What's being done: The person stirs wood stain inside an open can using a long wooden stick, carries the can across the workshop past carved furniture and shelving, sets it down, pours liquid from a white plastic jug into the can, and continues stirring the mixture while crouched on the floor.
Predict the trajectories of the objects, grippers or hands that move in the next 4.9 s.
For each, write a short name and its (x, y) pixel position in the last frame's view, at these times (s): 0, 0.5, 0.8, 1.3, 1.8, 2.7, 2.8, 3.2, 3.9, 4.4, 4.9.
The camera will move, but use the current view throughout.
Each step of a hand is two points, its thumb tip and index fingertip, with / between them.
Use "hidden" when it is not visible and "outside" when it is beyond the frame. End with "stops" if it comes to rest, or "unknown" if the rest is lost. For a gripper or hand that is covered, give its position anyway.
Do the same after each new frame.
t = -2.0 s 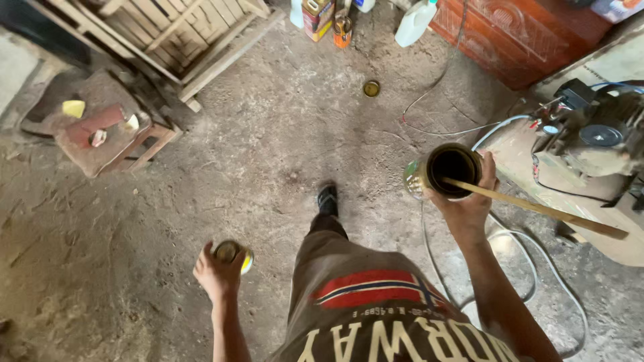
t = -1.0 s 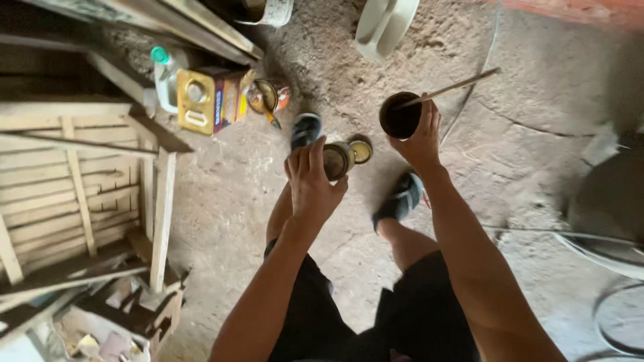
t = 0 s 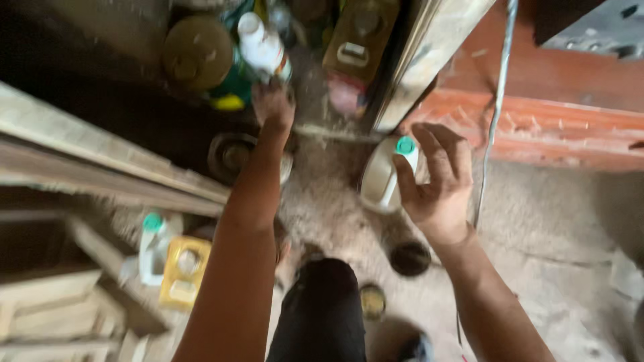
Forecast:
clear glass bottle: hidden hidden hidden hidden (280, 28) (333, 104) (335, 100) (328, 129) (461, 310) (446, 287) (446, 283)
small gold bottle cap: hidden hidden hidden hidden hidden hidden hidden (304, 106) (383, 186) (422, 226) (418, 228)
left hand: (294, 81)/(277, 68) outside outside outside outside (343, 72)/(344, 57) (345, 67)/(344, 58) (326, 102)/(320, 95) (418, 229)/(421, 220) (430, 234)/(430, 230) (426, 236)/(427, 229)
right hand: (401, 162)/(416, 136) (389, 67)/(396, 42) (406, 66)/(402, 46) (409, 59)/(402, 43) (329, 125)/(346, 85) (301, 108)/(333, 79) (299, 103)/(333, 69) (306, 139)/(341, 84) (454, 322)/(458, 286) (453, 306)/(460, 272) (456, 303)/(461, 270)

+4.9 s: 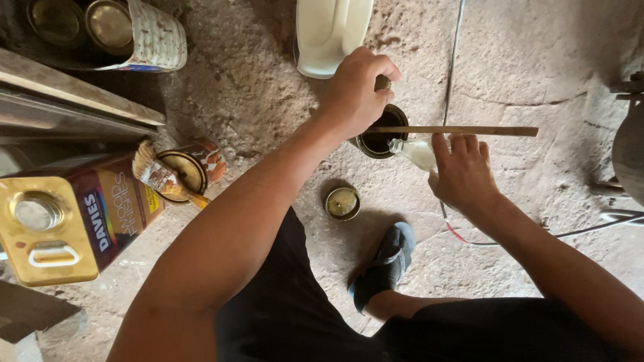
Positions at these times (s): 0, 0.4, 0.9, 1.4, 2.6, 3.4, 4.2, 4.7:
clear glass bottle: (421, 154) (418, 157) (423, 156) (424, 155) (300, 73) (260, 79) (240, 39) hidden
small gold bottle cap: (382, 83) (386, 82) (387, 87) (396, 86) hidden (243, 71) hidden hidden
left hand: (393, 93)/(394, 81) (397, 94)/(397, 83) (399, 99)/(400, 74) (403, 99)/(398, 87) outside/(213, 14) (255, 81)/(247, 63) (243, 35)/(233, 35) unknown
right hand: (434, 174)/(437, 134) (436, 178)/(438, 137) (439, 177)/(443, 136) (439, 178)/(444, 138) (304, 103)/(311, 36) (243, 77)/(250, 32) (235, 34)/(250, 22) (391, 180)/(390, 149)

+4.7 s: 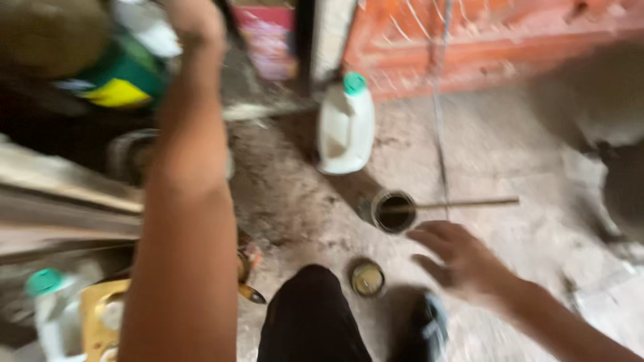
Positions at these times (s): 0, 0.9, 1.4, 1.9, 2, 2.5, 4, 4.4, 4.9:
open can of wood stain: (389, 211) (389, 211) (430, 209) (500, 142) (496, 139) (482, 151) (466, 156) (467, 162) (467, 174)
long wooden stirring stick: (453, 205) (431, 220) (504, 209) (594, 237) (584, 256) (561, 253) (552, 243) (550, 225) (529, 220)
right hand: (410, 260)/(403, 234) (419, 212)/(419, 208) (479, 204)/(479, 200) (565, 217)/(561, 216) (542, 224)/(540, 222) (528, 211)/(520, 220) (529, 212)/(519, 218) (529, 214)/(523, 215) (512, 203)/(508, 209)

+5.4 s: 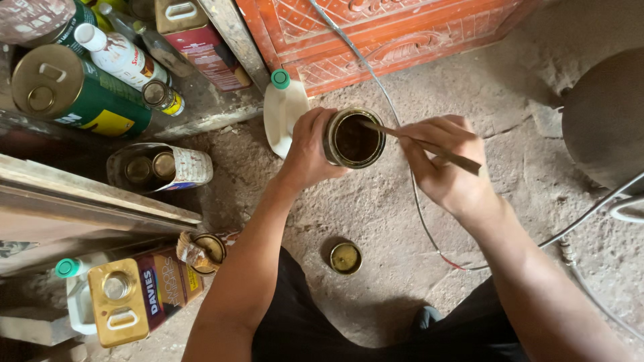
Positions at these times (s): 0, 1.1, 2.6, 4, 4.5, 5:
open can of wood stain: (353, 138) (354, 139) (340, 118) (307, 102) (305, 100) (312, 104)
long wooden stirring stick: (421, 145) (416, 147) (441, 172) (459, 101) (454, 97) (410, 135)
left hand: (348, 165)/(334, 110) (347, 163)/(335, 111) (352, 145)/(312, 95) (328, 123)/(271, 94) (324, 119)/(271, 95) (336, 125)/(276, 93)
right hand: (400, 139)/(395, 143) (402, 144)/(396, 143) (415, 155)/(411, 155) (519, 102)/(509, 107) (522, 96)/(510, 101) (442, 158)/(445, 161)

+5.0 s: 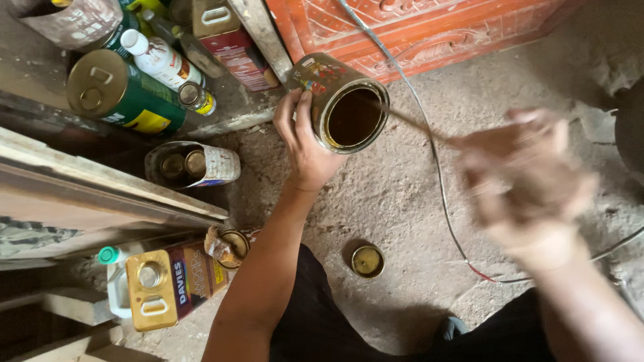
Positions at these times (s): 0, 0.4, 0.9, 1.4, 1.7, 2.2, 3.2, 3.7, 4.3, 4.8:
open can of wood stain: (340, 105) (348, 107) (352, 108) (354, 109) (354, 109) (354, 108) (350, 112) (352, 110) stops
long wooden stirring stick: (443, 139) (452, 181) (445, 185) (460, 174) (461, 174) (510, 169) (502, 173) (502, 179) (497, 173) (495, 172)
left hand: (363, 127)/(304, 94) (369, 132)/(314, 92) (371, 134)/(321, 93) (370, 130)/(322, 93) (369, 132)/(324, 91) (365, 131)/(319, 94) (367, 137)/(315, 94) (363, 130)/(320, 98) (363, 133)/(326, 100) (363, 134)/(325, 100)
right hand: (477, 164)/(481, 167) (421, 160)/(419, 160) (422, 157)/(419, 161) (425, 155)/(423, 157) (429, 154)/(429, 156) (484, 161)/(488, 155) (483, 160)/(485, 154) (486, 169)/(489, 162) stops

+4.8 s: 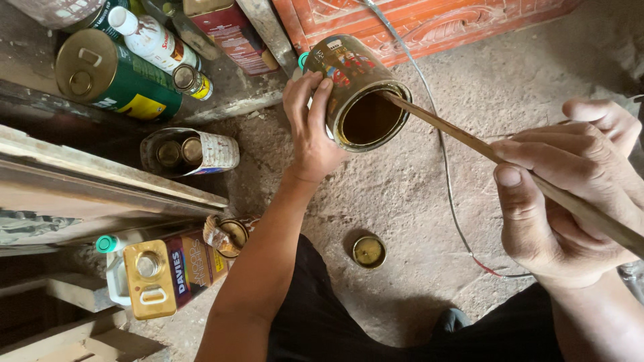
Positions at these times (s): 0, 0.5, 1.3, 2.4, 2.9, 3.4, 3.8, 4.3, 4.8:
open can of wood stain: (359, 95) (358, 96) (289, 164) (308, 147) (311, 149) (295, 168) (287, 159) (280, 175) (278, 172)
long wooden stirring stick: (513, 166) (504, 145) (386, 143) (442, 109) (450, 110) (417, 119) (411, 126) (429, 136) (439, 139)
left hand: (367, 120)/(325, 83) (377, 121)/(320, 74) (308, 189)/(258, 162) (314, 173)/(260, 136) (315, 172)/(267, 138) (303, 184)/(256, 160) (307, 177)/(256, 153) (307, 190)/(263, 190) (391, 269)/(409, 264)
right hand: (503, 158)/(510, 151) (513, 140)/(509, 136) (423, 131)/(415, 136) (489, 87)/(480, 100) (497, 86)/(486, 98) (479, 104)/(471, 118) (484, 120)/(470, 125) (519, 134)/(504, 138) (527, 133)/(513, 135)

